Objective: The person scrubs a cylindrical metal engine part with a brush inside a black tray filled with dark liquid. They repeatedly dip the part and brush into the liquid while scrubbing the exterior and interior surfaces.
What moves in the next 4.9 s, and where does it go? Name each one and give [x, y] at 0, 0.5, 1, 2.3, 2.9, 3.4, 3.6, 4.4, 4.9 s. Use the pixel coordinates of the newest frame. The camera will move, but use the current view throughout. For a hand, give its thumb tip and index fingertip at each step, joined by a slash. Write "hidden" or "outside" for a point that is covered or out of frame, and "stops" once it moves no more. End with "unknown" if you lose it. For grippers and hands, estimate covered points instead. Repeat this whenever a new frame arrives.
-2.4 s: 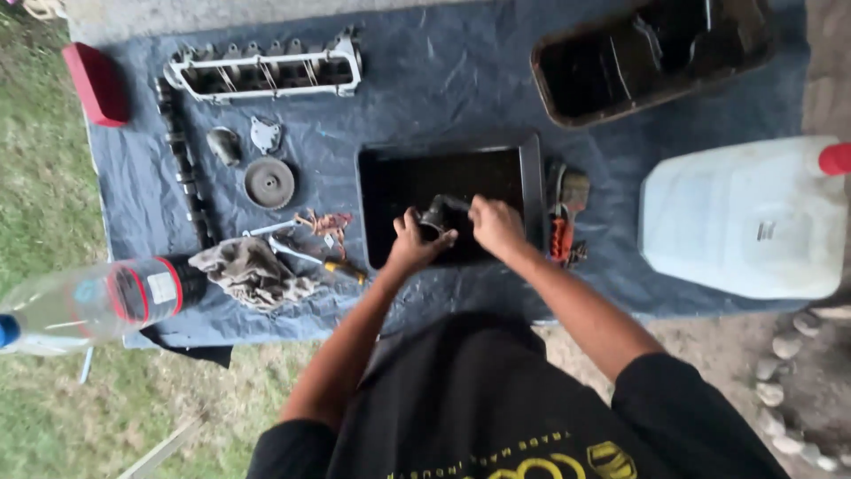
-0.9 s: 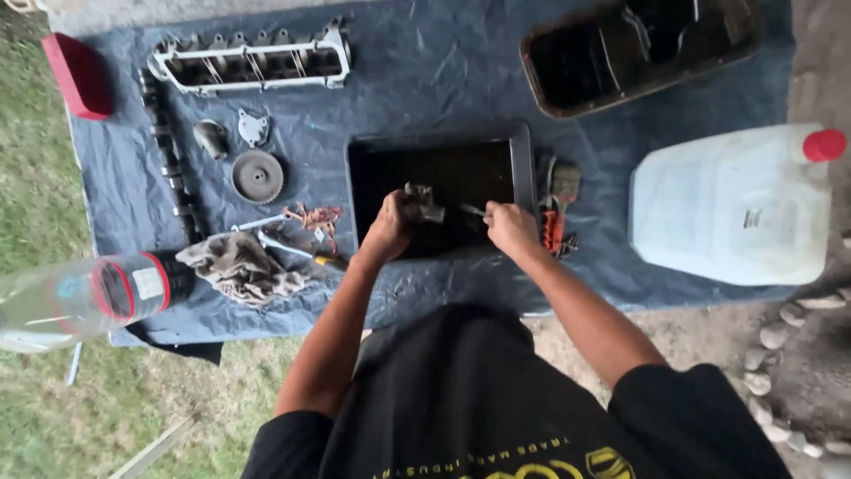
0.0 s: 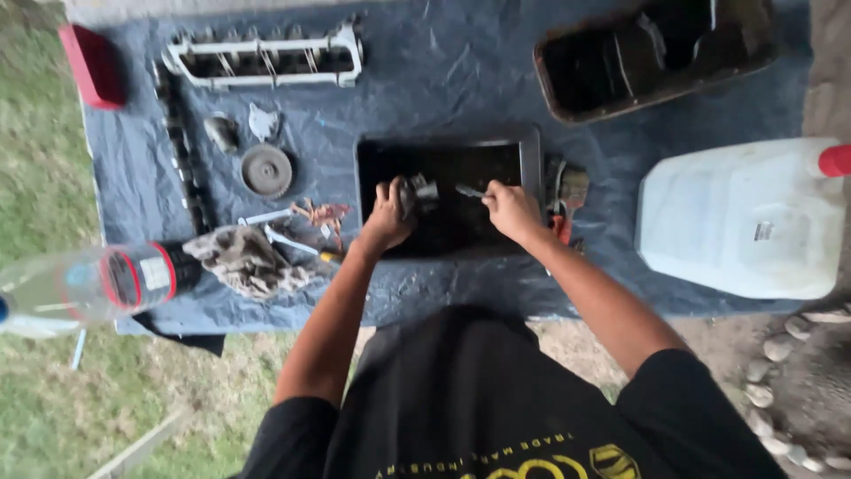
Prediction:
cylindrical metal engine part: [416, 194] [418, 194] [430, 199] [424, 210] [419, 213] [423, 211] stops
small scrubbing brush: [473, 193] [440, 208] [492, 193] [458, 213] [465, 215] [451, 217] [448, 215] [444, 204] [455, 210]
left hand: [414, 218]/[401, 178] [420, 228]/[402, 184] [440, 221]/[436, 189] [435, 234]/[431, 198] [417, 232]/[417, 205] [429, 226]/[427, 198] [423, 223]/[429, 198] stops
right hand: [486, 200]/[489, 199] [452, 216]/[454, 214] [504, 202]/[506, 202] [474, 217]/[475, 219] [480, 226]/[481, 222] [463, 225]/[458, 217] [462, 230]/[454, 220] [454, 214]/[451, 209] [464, 210]/[466, 214]

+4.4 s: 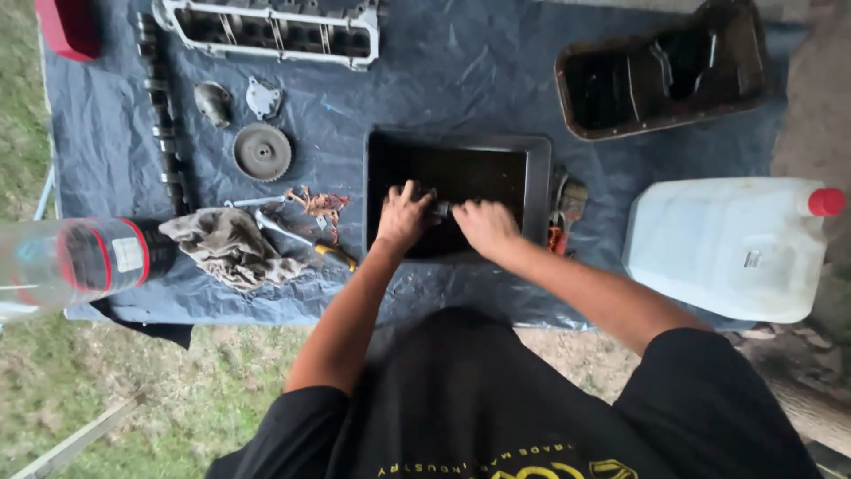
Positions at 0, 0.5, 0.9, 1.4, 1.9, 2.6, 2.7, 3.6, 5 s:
small scrubbing brush: [452, 208] [461, 214] [450, 216] [455, 205] [453, 217] [452, 220] [451, 222] [455, 215] [493, 204]
right hand: [462, 218]/[459, 213] [470, 215]/[472, 219] [466, 231]/[457, 214] [462, 206]/[468, 205] [457, 216]/[462, 230] [453, 219]/[461, 232] [453, 220]/[460, 235] [463, 221]/[462, 218] [506, 208]/[510, 210]

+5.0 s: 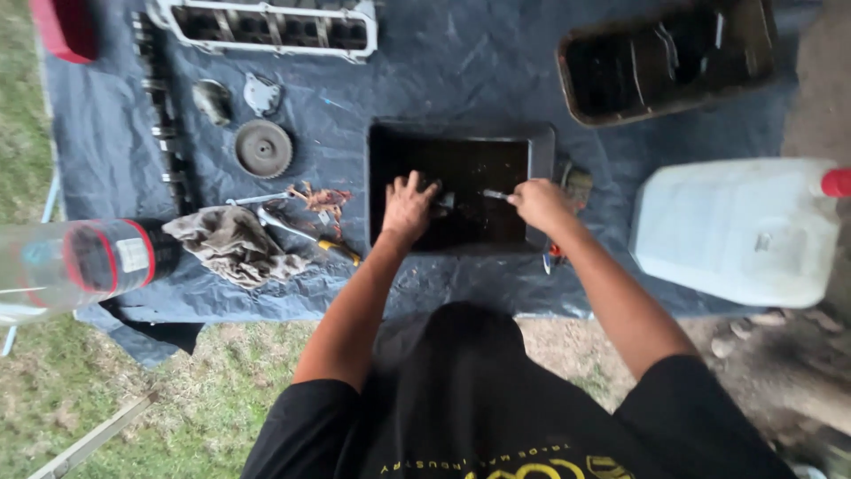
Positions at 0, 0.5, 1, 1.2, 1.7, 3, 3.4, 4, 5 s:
small scrubbing brush: [497, 196] [477, 235] [471, 199] [467, 200] [462, 197] [468, 210] [460, 210] stops
right hand: [511, 199]/[515, 201] [483, 234]/[482, 236] [487, 201]/[489, 202] [478, 204]/[482, 201] [468, 202]/[467, 201] [480, 214]/[479, 214] [473, 221]/[470, 219] [474, 213]/[477, 213] [464, 205]/[466, 200]

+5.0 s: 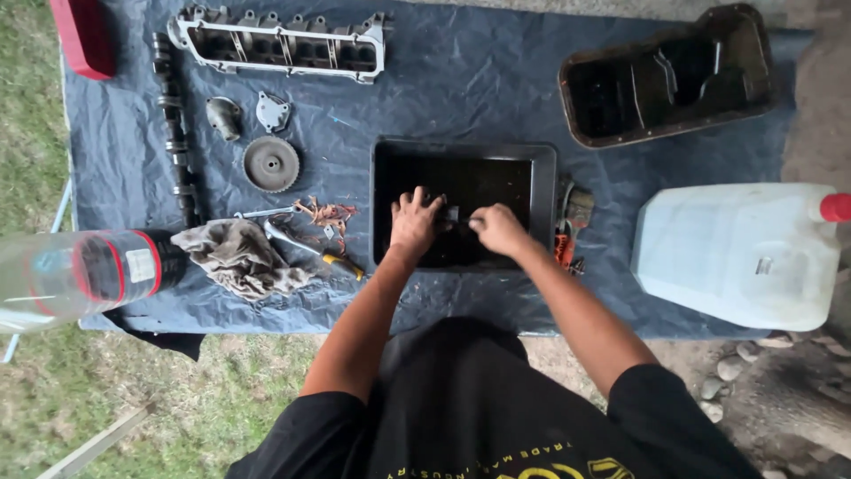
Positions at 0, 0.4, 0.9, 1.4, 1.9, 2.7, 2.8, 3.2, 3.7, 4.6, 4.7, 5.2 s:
small scrubbing brush: [465, 224] [472, 219] [471, 208] [468, 213] [467, 216] [474, 220] [466, 216] [464, 220] [465, 225] [514, 240] [506, 242] [483, 236]
left hand: [439, 228]/[443, 201] [437, 226]/[443, 200] [439, 226]/[446, 201] [440, 229]/[442, 204] [435, 224]/[441, 203] [434, 227]/[444, 205] [434, 226]/[444, 204] [436, 228]/[444, 205] [433, 225]/[442, 204] [441, 233]/[444, 206] [440, 229]/[437, 206] [422, 208]/[419, 191]
right hand: [468, 222]/[470, 218] [483, 225]/[484, 219] [474, 213]/[477, 207] [477, 211]/[480, 209] [475, 219]/[474, 214] [486, 221]/[488, 220] [472, 221]/[472, 219] [485, 235]/[468, 221] [482, 232]/[473, 233] [533, 247]/[530, 240] [523, 248]/[520, 243] [498, 243]/[497, 241]

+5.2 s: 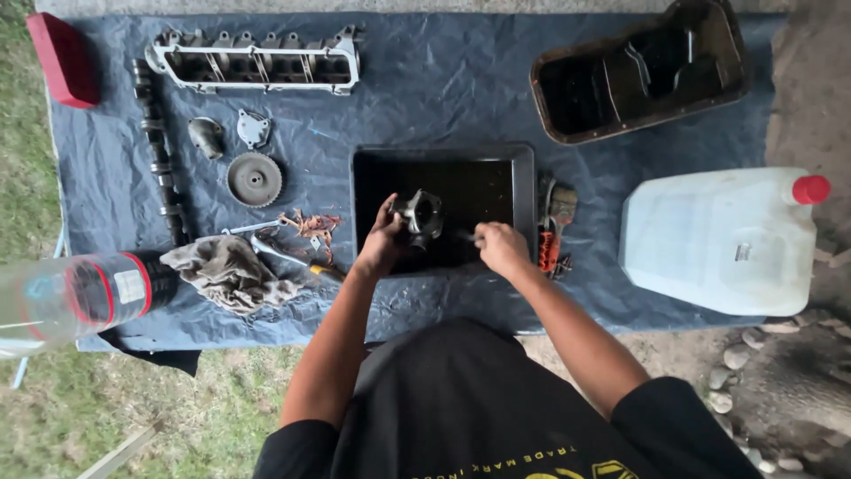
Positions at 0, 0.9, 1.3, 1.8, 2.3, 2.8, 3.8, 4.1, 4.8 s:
cylindrical metal engine part: [419, 216] [419, 224] [416, 210] [419, 215] [417, 210] [420, 215] [440, 209] [446, 210] [446, 203]
small scrubbing brush: [464, 237] [451, 230] [443, 219] [441, 214] [441, 222] [456, 224] [457, 219] [468, 218] [463, 216]
left hand: [400, 213]/[397, 196] [450, 228]/[414, 192] [409, 216]/[410, 197] [407, 232]/[411, 186] [427, 237]/[419, 199] [438, 242]/[415, 195] [433, 233]/[436, 190] [441, 234]/[440, 191] [452, 220]/[444, 161]
right hand: [478, 243]/[477, 241] [464, 237]/[463, 233] [454, 229]/[454, 225] [459, 228]/[454, 225] [449, 225]/[451, 227] [464, 230]/[466, 227] [464, 226]/[464, 228] [477, 228]/[476, 227] [472, 221]/[474, 220]

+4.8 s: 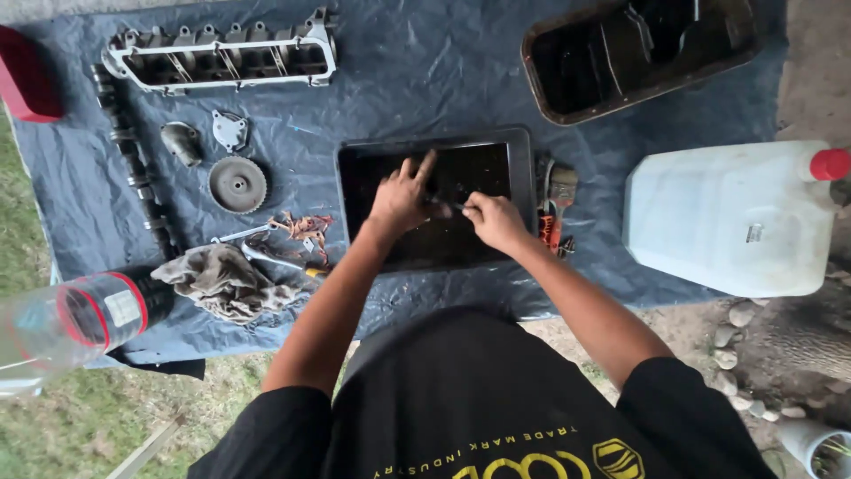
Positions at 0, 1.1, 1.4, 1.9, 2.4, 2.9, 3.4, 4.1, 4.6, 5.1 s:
cylindrical metal engine part: [437, 197] [406, 216] stops
small scrubbing brush: [457, 206] [435, 220] [422, 209] [439, 214] [433, 210] [430, 207] [432, 210] [430, 212] [430, 210] [440, 213]
left hand: [445, 214]/[433, 152] [401, 193]/[387, 190] [390, 191]/[381, 192] [391, 193]/[375, 185] [392, 194]/[380, 191] [394, 193]/[385, 190] [397, 193]/[389, 192] [393, 192]/[382, 186] [393, 189]/[386, 193] [395, 192]/[386, 196]
right hand: [467, 211]/[468, 210] [443, 227]/[448, 226] [432, 218]/[434, 218] [454, 220]/[457, 216] [439, 215]/[444, 214] [432, 206]/[437, 215] [439, 205]/[443, 216] [437, 209]/[440, 227] [436, 203]/[435, 219] [448, 224]/[456, 220]

